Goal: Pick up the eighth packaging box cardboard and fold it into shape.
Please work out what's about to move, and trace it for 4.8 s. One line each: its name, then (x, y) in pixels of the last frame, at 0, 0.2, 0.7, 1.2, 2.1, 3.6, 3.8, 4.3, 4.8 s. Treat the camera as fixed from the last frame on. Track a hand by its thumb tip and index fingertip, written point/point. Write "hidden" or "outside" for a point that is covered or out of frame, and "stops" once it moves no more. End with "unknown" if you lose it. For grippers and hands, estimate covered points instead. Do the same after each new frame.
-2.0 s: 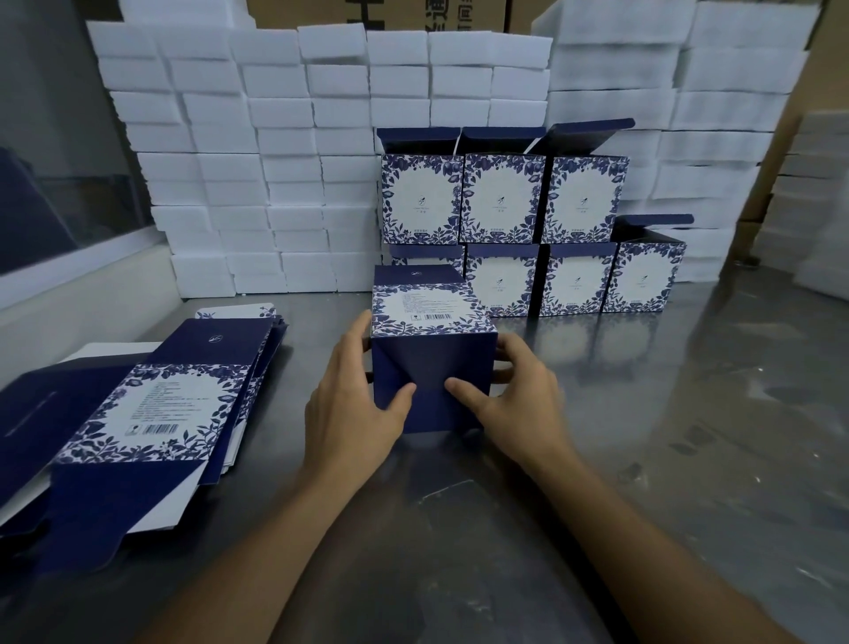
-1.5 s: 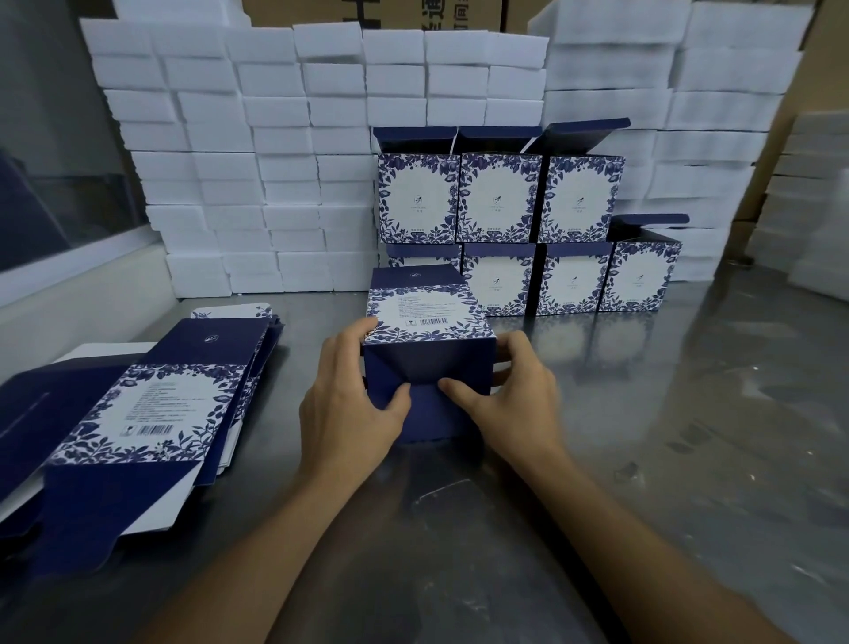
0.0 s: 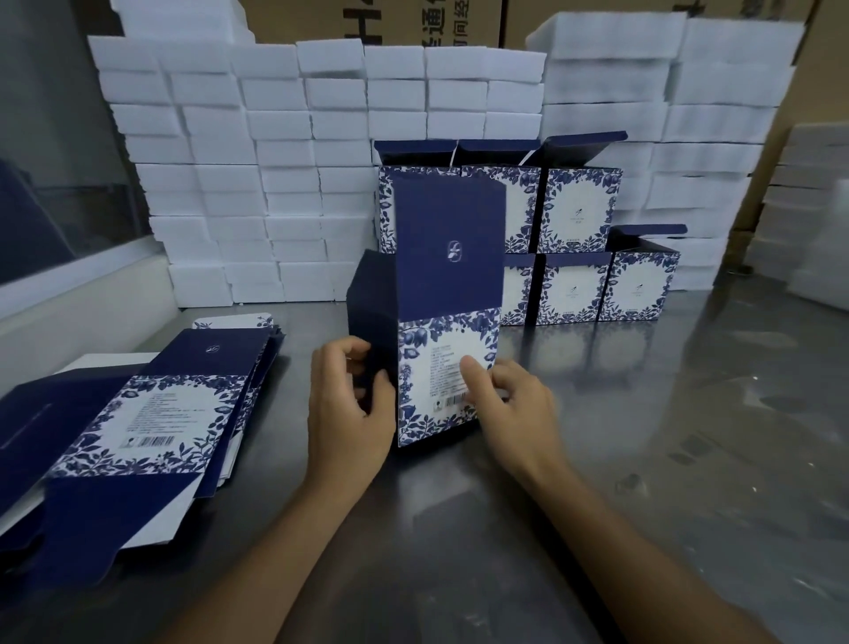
navy floral packaging box: (427, 348) (434, 347) (444, 360) (448, 358) (446, 352) (443, 345) (442, 353) (430, 354) (434, 341)
left hand: (384, 369)/(370, 349) (412, 366)/(351, 329) (418, 379)/(387, 376) (454, 418)/(393, 389) (450, 423)/(396, 381) (435, 379)/(390, 316) (435, 372)/(394, 292) (379, 342)/(375, 346) (372, 356)/(360, 400)
right hand: (466, 357)/(481, 406) (478, 353)/(492, 406) (506, 342)/(473, 360) (513, 325)/(483, 340) (501, 344)/(501, 401) (504, 325)/(477, 337) (498, 318)/(473, 328) (479, 323)/(477, 326) (466, 340)/(481, 317)

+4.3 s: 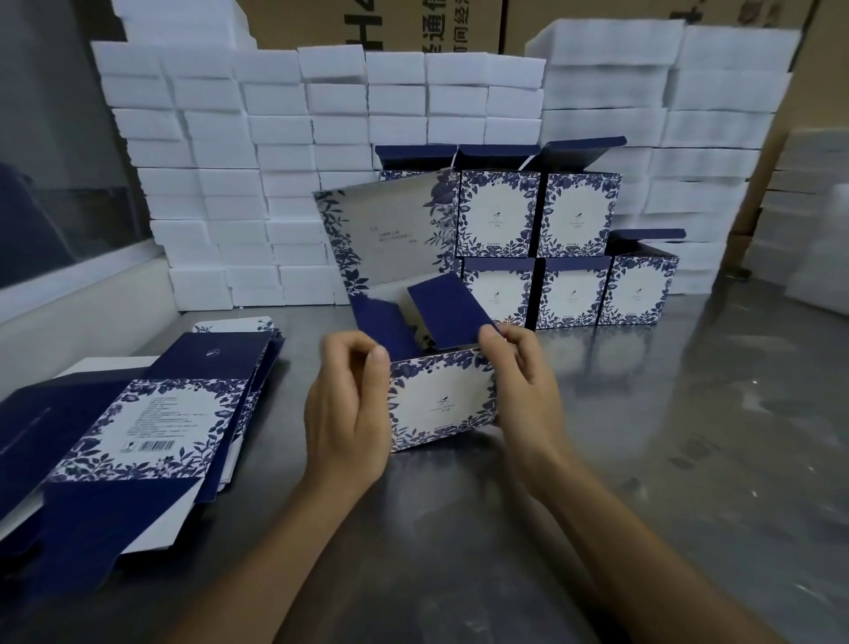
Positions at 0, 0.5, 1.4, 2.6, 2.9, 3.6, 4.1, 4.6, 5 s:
navy floral packaging box: (431, 359) (435, 346) (427, 349) (418, 365) (434, 378) (424, 369) (439, 380) (434, 378) (432, 381)
left hand: (380, 347)/(376, 351) (372, 360)/(361, 404) (363, 365)/(357, 409) (350, 349)/(371, 351) (371, 354)/(375, 306) (418, 364)/(382, 322) (385, 353)/(391, 332) (399, 357)/(407, 338) (400, 352)/(408, 340)
right hand: (480, 327)/(477, 330) (467, 345)/(482, 321) (457, 348)/(479, 322) (488, 340)/(477, 355) (490, 329)/(453, 347) (481, 358)/(483, 353) (518, 333)/(509, 309) (430, 360)/(418, 346) (436, 351)/(430, 348)

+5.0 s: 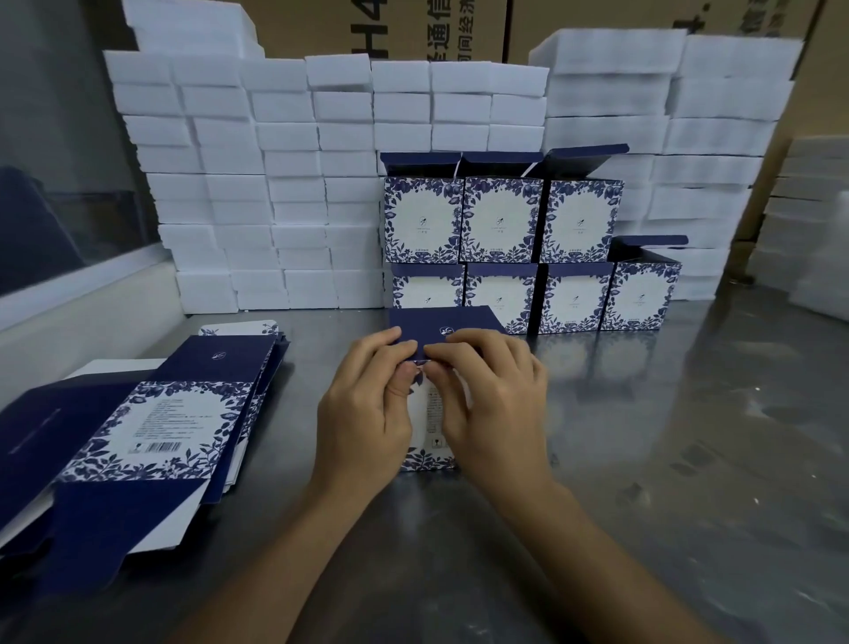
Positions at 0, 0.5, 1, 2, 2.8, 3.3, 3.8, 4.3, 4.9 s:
left hand: (404, 356)/(411, 345) (400, 359)/(409, 343) (393, 357)/(403, 341) (374, 362)/(392, 340) (417, 369)/(419, 336) (412, 362)/(423, 342) (413, 360)/(423, 344) (402, 358)/(414, 341) (398, 356)/(409, 338)
right hand: (439, 356)/(434, 352) (473, 356)/(473, 346) (502, 342)/(483, 333) (497, 353)/(496, 328) (449, 375)/(469, 326) (441, 361)/(434, 351) (459, 357)/(461, 348) (479, 353)/(477, 345) (494, 348)/(489, 338)

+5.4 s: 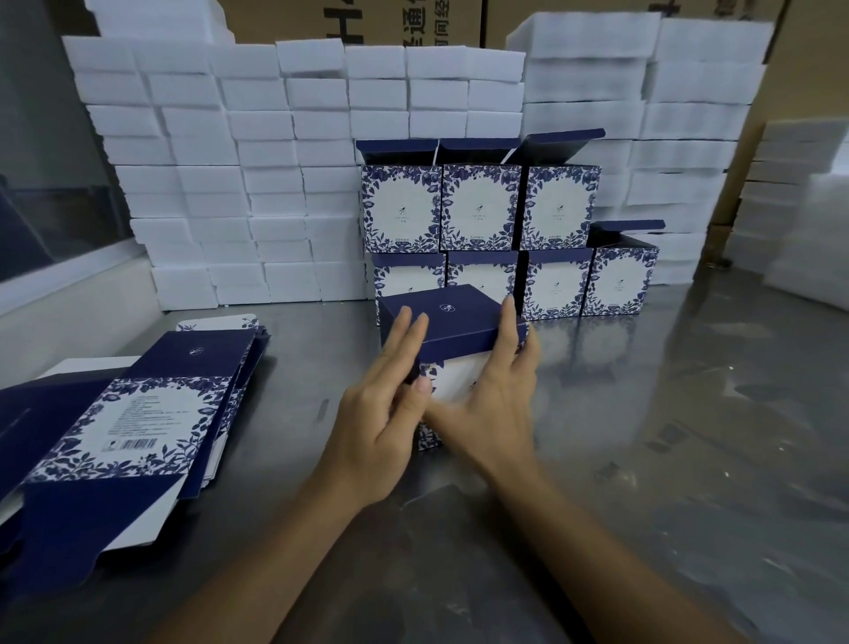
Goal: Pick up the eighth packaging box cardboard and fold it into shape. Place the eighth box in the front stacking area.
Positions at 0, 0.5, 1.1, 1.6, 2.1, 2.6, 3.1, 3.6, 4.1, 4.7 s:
navy floral packaging box: (448, 356) (524, 315) (676, 226) (670, 194) (656, 185) (637, 206) (626, 202) stops
left hand: (428, 375)/(426, 312) (415, 410)/(407, 405) (419, 370)/(407, 361) (422, 346)/(408, 340) (422, 344)/(408, 338) (423, 343)/(409, 338) (424, 343)/(410, 340) (423, 358)/(408, 366) (440, 413)/(427, 414) (245, 414)/(199, 401)
right hand: (411, 383)/(511, 294) (498, 337)/(601, 306) (631, 234)/(753, 212) (629, 200)/(730, 155) (620, 181)/(713, 131) (584, 225)/(643, 188) (535, 299)/(567, 282) (478, 336)/(504, 311) (438, 371)/(445, 382) (464, 364)/(460, 382)

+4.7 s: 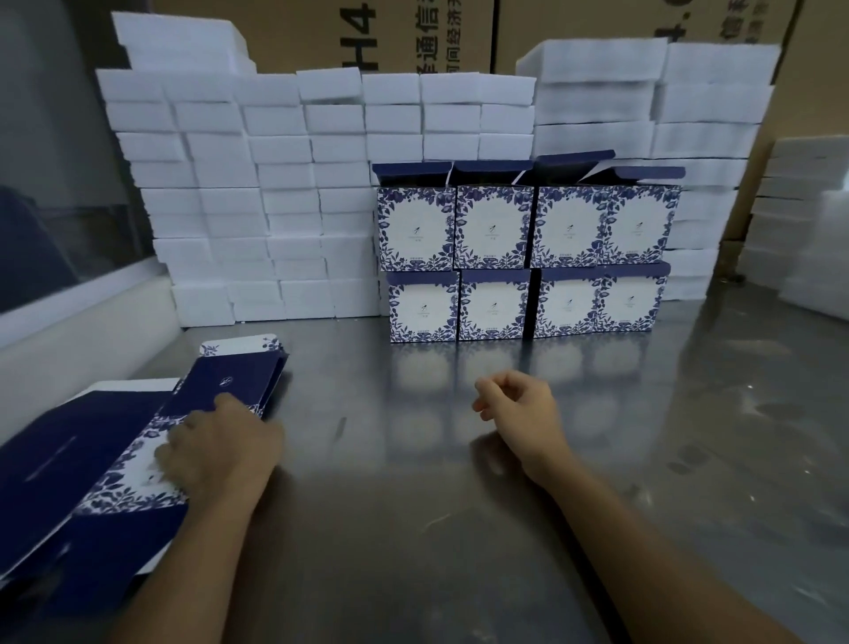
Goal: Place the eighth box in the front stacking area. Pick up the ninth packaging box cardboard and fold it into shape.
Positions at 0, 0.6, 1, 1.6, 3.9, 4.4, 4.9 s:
navy floral box cardboard: (122, 458) (122, 461) (121, 455) (351, 368) (423, 335) (404, 323) (394, 316)
left hand: (264, 432)/(219, 418) (252, 411)/(228, 415) (242, 435)/(225, 412) (411, 427)/(443, 365) unknown
right hand: (481, 383)/(478, 401) (477, 389)/(475, 409) (475, 389)/(473, 410) (455, 364)/(433, 381) (446, 376)/(454, 319) (386, 456)/(450, 305) (417, 389)/(459, 303)

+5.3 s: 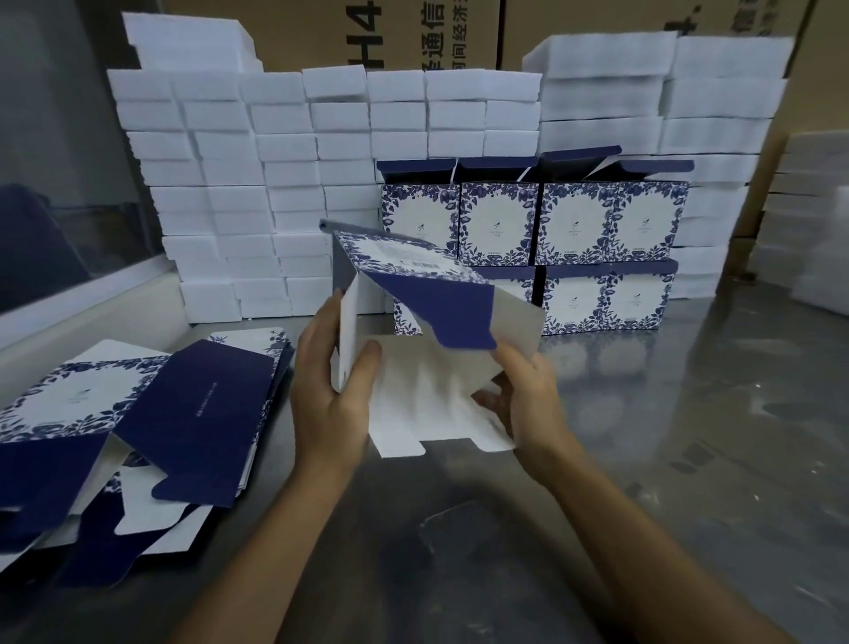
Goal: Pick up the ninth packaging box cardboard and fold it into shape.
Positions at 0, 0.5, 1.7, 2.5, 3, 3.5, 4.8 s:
navy floral box cardboard: (427, 339) (427, 333) (425, 351) (413, 321) (414, 324) (419, 331) (445, 362)
left hand: (371, 338)/(350, 301) (346, 329)/(363, 377) (376, 359)/(368, 417) (385, 360)/(405, 388) (386, 359)/(409, 398) (392, 363)/(412, 408) (405, 366)/(389, 344)
right hand: (480, 342)/(455, 335) (503, 319)/(470, 341) (471, 344)/(497, 322) (422, 377)/(433, 422) (452, 355)/(450, 404) (477, 347)/(478, 401) (510, 332)/(495, 311)

